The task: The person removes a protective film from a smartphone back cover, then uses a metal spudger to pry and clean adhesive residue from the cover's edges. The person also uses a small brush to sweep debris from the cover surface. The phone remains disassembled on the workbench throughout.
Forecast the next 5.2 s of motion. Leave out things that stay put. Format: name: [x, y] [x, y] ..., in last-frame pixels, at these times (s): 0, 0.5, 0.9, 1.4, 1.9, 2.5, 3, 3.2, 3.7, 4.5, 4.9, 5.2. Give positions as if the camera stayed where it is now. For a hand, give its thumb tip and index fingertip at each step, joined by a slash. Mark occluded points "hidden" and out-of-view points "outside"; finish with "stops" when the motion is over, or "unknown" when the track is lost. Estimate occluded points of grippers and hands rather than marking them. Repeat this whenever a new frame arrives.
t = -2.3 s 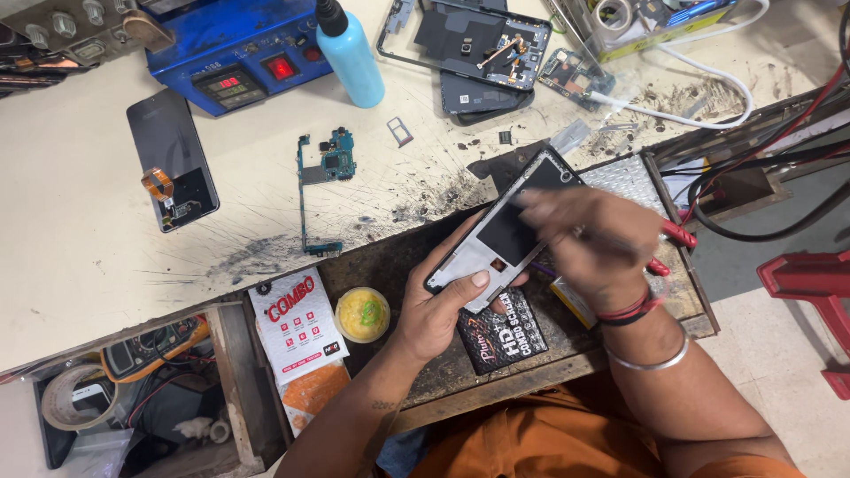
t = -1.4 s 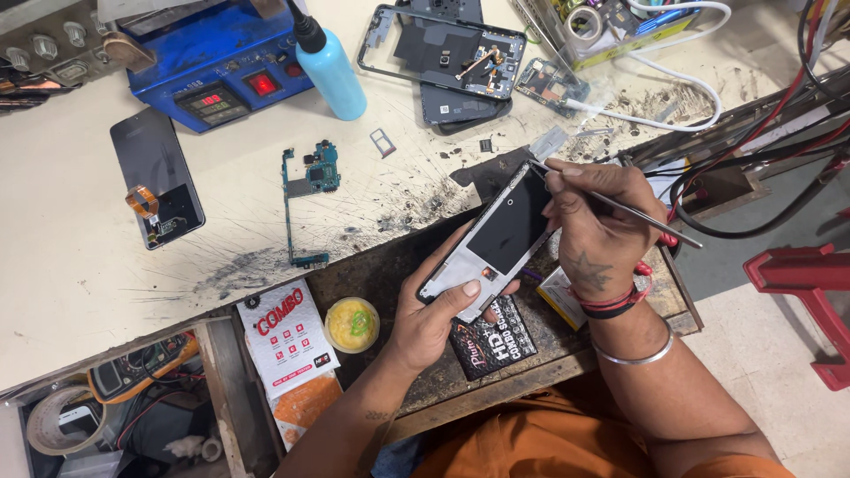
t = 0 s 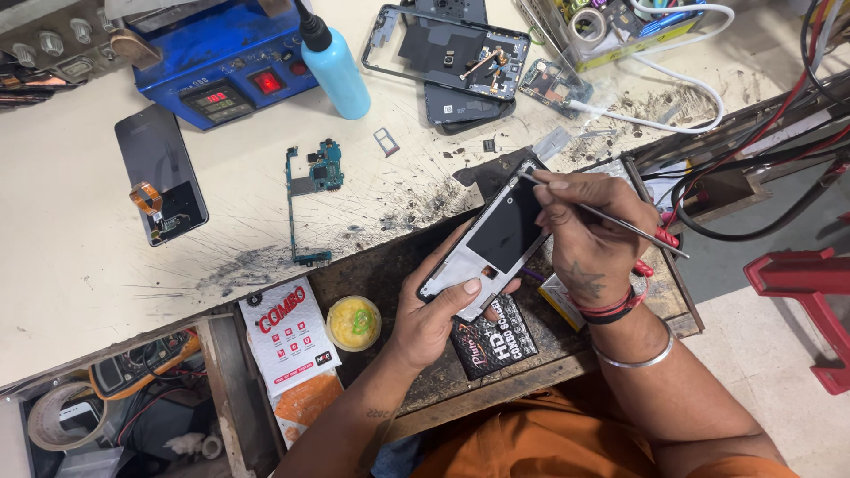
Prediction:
right hand: [544, 189]/[559, 189] [550, 187]/[566, 186] [547, 189]/[562, 189] [553, 188]/[569, 188] [550, 190]/[566, 190] [544, 191]/[561, 190] [542, 195]/[556, 193] [554, 186]/[570, 187] [535, 198]/[550, 198] [541, 192]/[556, 191] [546, 187]/[560, 187] [528, 201]/[543, 202]

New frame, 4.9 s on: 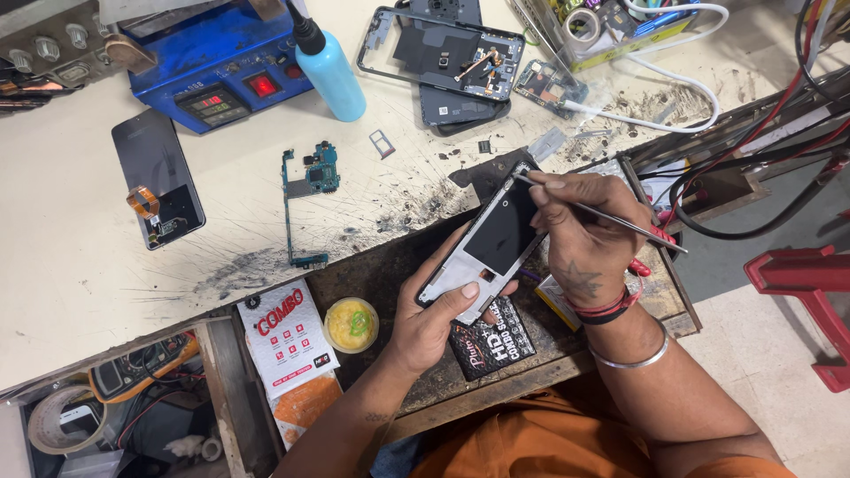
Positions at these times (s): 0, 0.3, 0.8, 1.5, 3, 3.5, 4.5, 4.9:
right hand: [542, 188]/[555, 188] [524, 202]/[538, 203] [536, 190]/[550, 189] [528, 196]/[543, 196] [527, 198]/[539, 196] [542, 181]/[555, 181] [544, 177]/[560, 177] [547, 176]/[563, 177]

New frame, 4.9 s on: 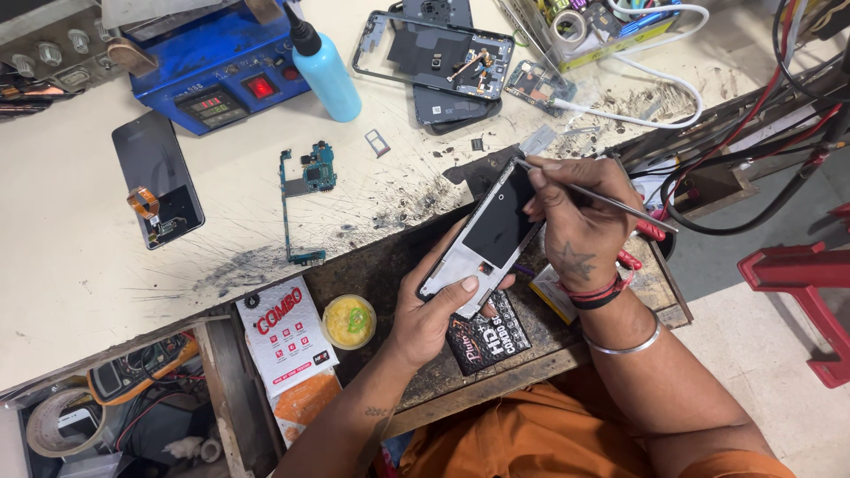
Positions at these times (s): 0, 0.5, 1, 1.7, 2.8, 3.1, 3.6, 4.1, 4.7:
black and silver phone frame: [485, 238] [483, 237] [475, 227] [483, 236] [472, 286] [475, 291] [472, 299] [468, 303] [466, 306]
thin metal spudger: [599, 197] [599, 199] [682, 191] [593, 198] [534, 235] [518, 243] [498, 244] [503, 235] [512, 245]
left hand: [471, 278]/[470, 219] [471, 278]/[470, 218] [448, 264]/[450, 210] [425, 255]/[424, 212] [431, 238]/[426, 251] [431, 245]/[422, 257] [429, 253]/[414, 274] [412, 256]/[404, 258] [419, 278]/[417, 274]
right hand: [539, 172]/[554, 172] [534, 176]/[550, 177] [628, 164]/[634, 148] [541, 170]/[534, 162] [487, 216]/[482, 215] [481, 222]/[478, 218] [468, 226]/[467, 223] [466, 225]/[462, 225] [466, 232]/[460, 232]

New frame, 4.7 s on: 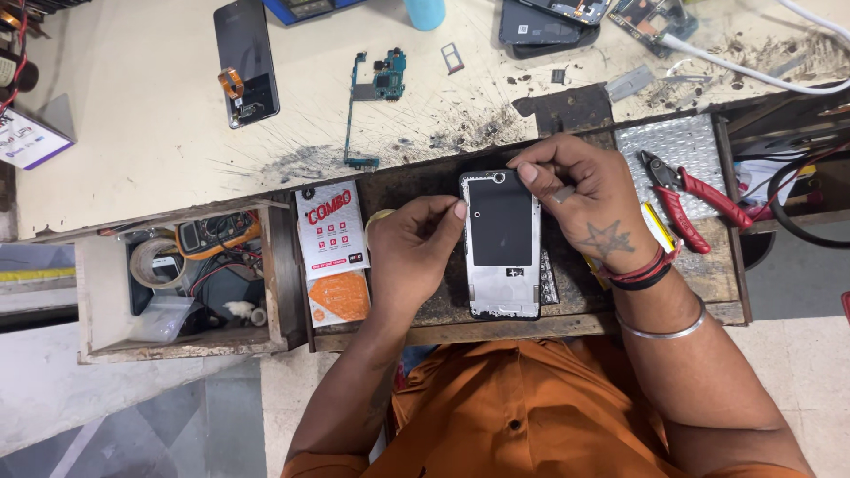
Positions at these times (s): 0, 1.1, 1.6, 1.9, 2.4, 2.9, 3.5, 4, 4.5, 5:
thin metal spudger: [566, 193] [556, 223] [559, 227] [555, 231] [553, 230] [553, 238] [552, 239] [549, 239] [562, 230] [573, 208]
left hand: [462, 205]/[462, 203] [466, 220]/[462, 191] [459, 215]/[458, 199] [456, 213]/[459, 198] [462, 221]/[459, 198] [454, 214]/[461, 211] [450, 216]/[460, 209] [451, 211]/[453, 198] [433, 208]/[437, 194] [489, 228]/[530, 223]
right hand: [521, 169]/[515, 168] [513, 175]/[516, 170] [512, 178]/[513, 174] [510, 179]/[511, 176] [510, 179]/[512, 175] [509, 184]/[512, 182] [509, 187]/[509, 186] [507, 186]/[510, 184] [515, 182]/[515, 179] [525, 175]/[519, 172]

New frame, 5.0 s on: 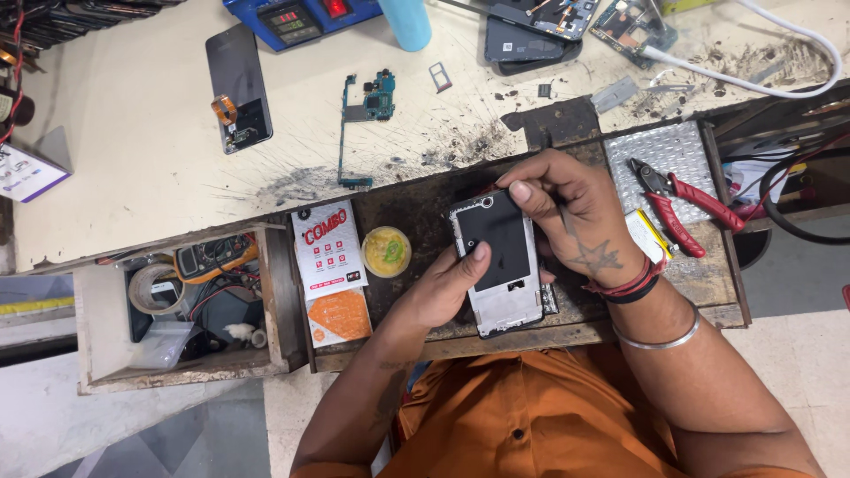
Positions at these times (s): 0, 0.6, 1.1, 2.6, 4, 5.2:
black and silver phone frame: [497, 263] [481, 252] [473, 256] [486, 271] stops
thin metal spudger: [566, 219] [643, 192] [572, 207] [549, 226] [537, 230] [539, 224]
left hand: [484, 243]/[525, 234] [431, 203]/[518, 209] [428, 209]/[508, 230] [447, 218]/[521, 261] [435, 214]/[512, 265] [434, 215]/[516, 256]
right hand: [517, 188]/[512, 185] [605, 160]/[570, 161] [506, 205]/[511, 193] [482, 222]/[486, 212] [469, 232]/[473, 225] [472, 231]/[476, 221]

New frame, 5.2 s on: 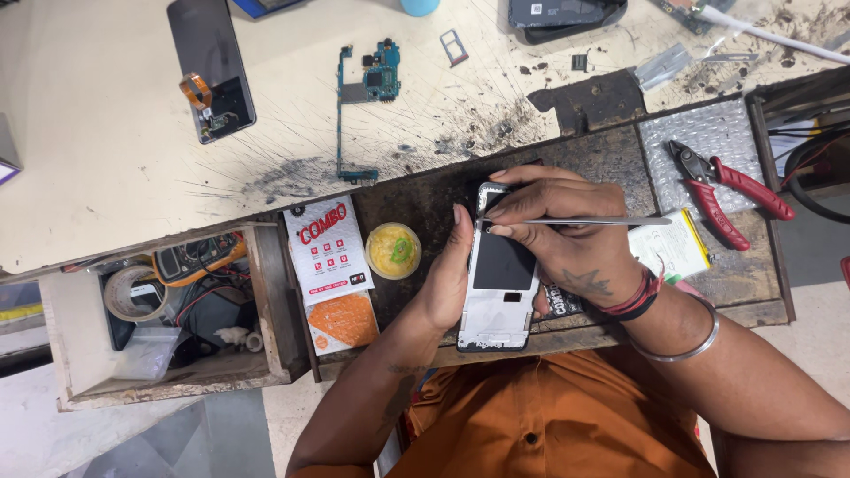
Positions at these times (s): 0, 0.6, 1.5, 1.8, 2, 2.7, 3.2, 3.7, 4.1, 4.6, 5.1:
thin metal spudger: [576, 222] [564, 216] [571, 210] [547, 238] [598, 219] [594, 229] [580, 250] [562, 265] [550, 279] [568, 249] [554, 270]
left hand: [448, 210]/[539, 252] [454, 201]/[542, 246] [478, 201]/[542, 242] [455, 197]/[539, 219] [465, 203]/[547, 249] [449, 212]/[545, 254] [445, 218]/[541, 240] [426, 208]/[523, 221] [425, 206]/[514, 227] [430, 209]/[529, 239] [426, 208]/[522, 236]
right hand: [498, 230]/[501, 218] [500, 225]/[502, 211] [513, 202]/[517, 192] [493, 236]/[495, 232] [508, 210]/[513, 202] [496, 223]/[507, 217] [491, 235]/[498, 229] [481, 262]/[485, 255] [480, 269]/[479, 270] [478, 252]/[481, 250] [477, 263]/[479, 265]

